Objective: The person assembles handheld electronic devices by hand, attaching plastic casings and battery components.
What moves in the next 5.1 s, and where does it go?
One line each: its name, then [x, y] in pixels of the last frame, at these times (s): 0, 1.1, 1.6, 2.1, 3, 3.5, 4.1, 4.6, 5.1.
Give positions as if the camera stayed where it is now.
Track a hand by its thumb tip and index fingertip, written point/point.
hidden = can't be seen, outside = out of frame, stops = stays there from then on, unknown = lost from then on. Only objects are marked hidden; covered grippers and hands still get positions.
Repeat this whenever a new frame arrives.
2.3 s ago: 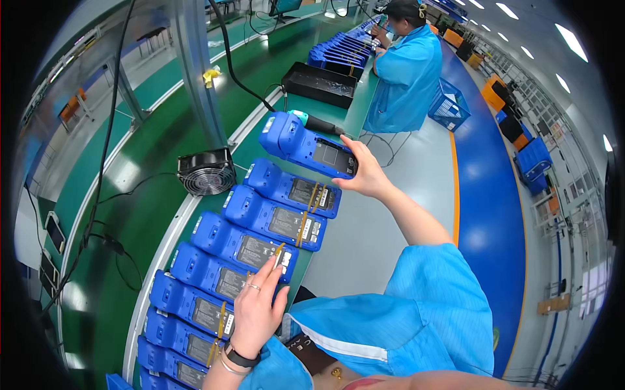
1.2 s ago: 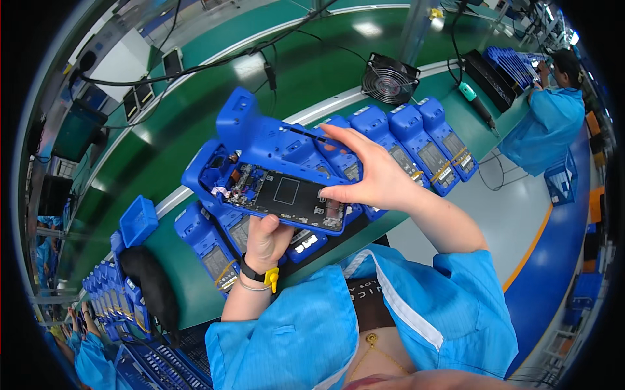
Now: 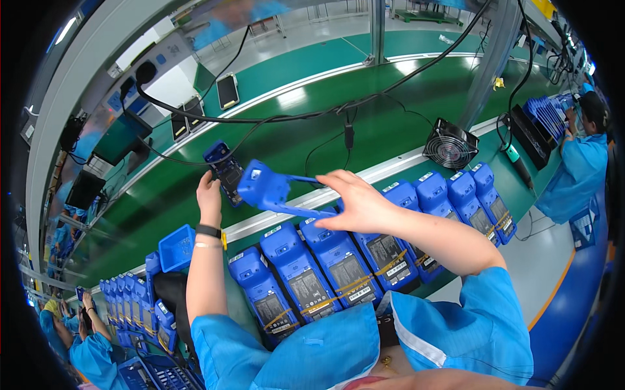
blue terminal body with exposed circuit board: [226, 173] [160, 220] stops
blue plastic back cover frame: [283, 195] [167, 237] [168, 241] [170, 236] [189, 272] [185, 270] [187, 274] [197, 271] [202, 272]
left hand: [217, 179]/[211, 170] [172, 249]/[170, 242] [166, 251]/[169, 244] [165, 249]/[173, 245] [204, 294]/[204, 281] [199, 292]/[199, 280] [195, 293]/[195, 281] [201, 291]/[202, 273] [203, 290]/[205, 272]
right hand: [322, 224]/[323, 178] [177, 228]/[178, 236] [179, 231]/[178, 233] [176, 221]/[178, 227] [204, 259]/[202, 263] [201, 259]/[198, 260] [196, 266]/[192, 268] [205, 286]/[206, 284] [207, 285]/[209, 286]

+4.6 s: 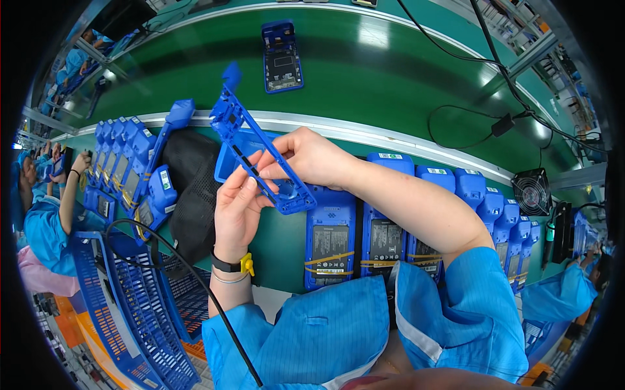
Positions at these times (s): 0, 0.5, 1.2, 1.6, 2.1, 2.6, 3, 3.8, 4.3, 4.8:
blue plastic back cover frame: [259, 148] [263, 152] [249, 147] [247, 140] [225, 131] [231, 148] [239, 169] [237, 178] [247, 159] [235, 157]
left hand: [249, 179]/[259, 154] [252, 179]/[264, 154] [240, 177]/[251, 151] [238, 178]/[240, 153] [251, 172]/[231, 137] [261, 162]/[253, 140] [250, 195]/[244, 175] [255, 218]/[252, 191] [264, 200]/[272, 163] [242, 174]/[247, 156]
right hand: [263, 175]/[262, 172] [264, 175]/[263, 177] [266, 159]/[269, 154] [290, 139]/[280, 139] [285, 159]/[274, 143] [285, 169]/[290, 154] [281, 184]/[272, 177] [274, 212]/[278, 205] [280, 198]/[282, 194] [282, 148]/[286, 147]

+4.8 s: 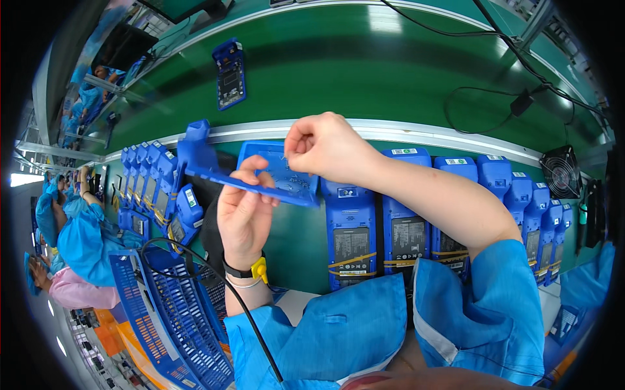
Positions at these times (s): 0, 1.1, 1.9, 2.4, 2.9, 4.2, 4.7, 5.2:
blue plastic back cover frame: [244, 176] [320, 44] [314, 85] stops
blue handheld payment terminal: [351, 234] [351, 234] [351, 234] [351, 234] [351, 234] [351, 234] [352, 234] [388, 263]
flat black battery: [352, 249] [352, 249] [352, 249] [352, 249] [352, 249] [352, 249] [353, 252] [391, 286]
yellow rubber band: [353, 264] [353, 264] [353, 264] [353, 264] [353, 264] [353, 264] [353, 264] [394, 303]
left hand: [252, 192]/[255, 175] [256, 218]/[254, 202] [317, 248]/[318, 232] [310, 256]/[305, 238] [342, 263]/[324, 236] [316, 208]/[311, 188] [337, 216]/[331, 198] [346, 234]/[352, 205]
right hand: [292, 159]/[296, 158] [358, 63]/[354, 59] [461, 238]/[457, 214] [468, 286]/[471, 275] [458, 289]/[461, 279] [448, 283]/[453, 275] [452, 281]/[455, 275] [414, 292]/[420, 283]

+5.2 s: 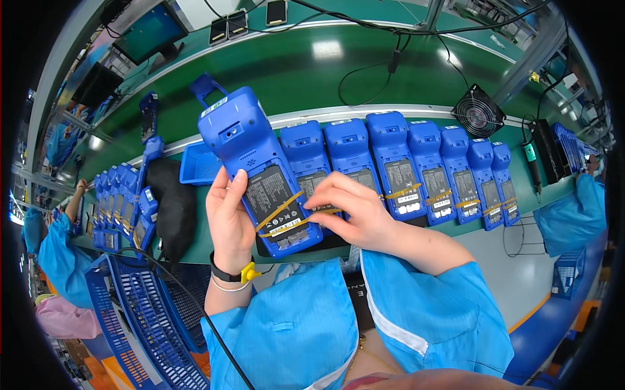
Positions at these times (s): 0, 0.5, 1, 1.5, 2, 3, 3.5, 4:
blue handheld payment terminal: [260, 173] [262, 171] [240, 160] [207, 192] [233, 175] [252, 173] [227, 154] [213, 155]
flat black battery: [273, 199] [276, 192] [251, 172] [217, 205] [246, 192] [238, 160] [293, 80] [248, 84]
yellow rubber band: [281, 215] [286, 209] [285, 194] [292, 182] hidden hidden hidden [269, 169]
left hand: [241, 173]/[246, 155] [246, 169]/[245, 156] [210, 157]/[214, 149] [188, 190]/[194, 180] [218, 176]/[219, 165] [230, 179]/[266, 161] [191, 176]/[241, 139] [192, 178]/[226, 147]
right hand: [315, 222]/[313, 208] [310, 227]/[313, 220] [294, 246]/[296, 239] [288, 170]/[288, 169] [274, 199]/[265, 162] [267, 166]/[253, 149] [305, 86]/[303, 80] [271, 230]/[261, 203]

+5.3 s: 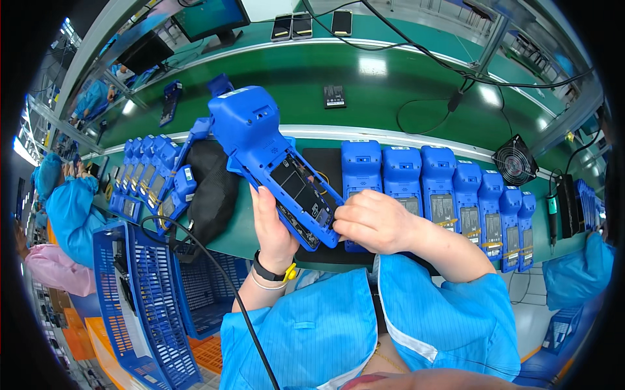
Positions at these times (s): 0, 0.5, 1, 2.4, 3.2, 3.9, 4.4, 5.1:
blue handheld payment terminal: [275, 166] [306, 172] [313, 172] [286, 187] [287, 197] [300, 209] [305, 207] [310, 206]
left hand: [260, 187]/[272, 162] [302, 221]/[289, 176] [306, 228]/[295, 177] [220, 236]/[236, 134] [208, 251]/[237, 138] [202, 237]/[260, 142] [212, 229]/[264, 145] [217, 194]/[266, 150]
right hand: [347, 237]/[339, 226] [305, 183]/[327, 112] [302, 183]/[328, 114] [272, 227]/[289, 134] [280, 237]/[298, 148] [295, 226]/[316, 176] [303, 202]/[319, 175] [310, 162]/[319, 155]

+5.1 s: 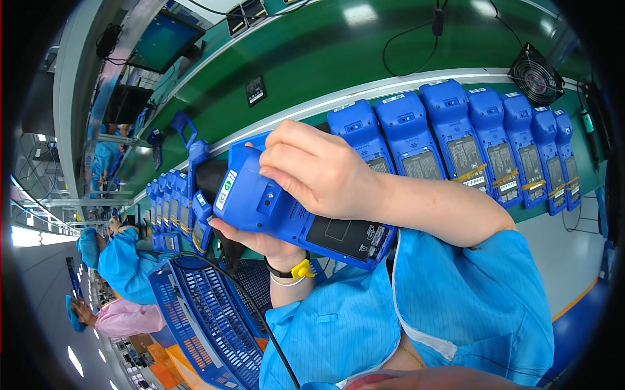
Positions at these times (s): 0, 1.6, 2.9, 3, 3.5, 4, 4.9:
blue handheld payment terminal: [293, 212] [274, 185] [283, 187] [283, 187] [276, 193] [274, 195] [240, 200]
left hand: [207, 228]/[239, 166] [264, 199]/[254, 164] [285, 217]/[278, 161] [284, 217]/[275, 160] [274, 226]/[273, 164] [234, 213]/[226, 158] [191, 236]/[203, 168]
right hand: [267, 174]/[270, 165] [286, 224]/[279, 147] [304, 231]/[283, 158] [303, 227]/[284, 156] [301, 229]/[274, 163] [297, 222]/[264, 155] [329, 248]/[282, 156]

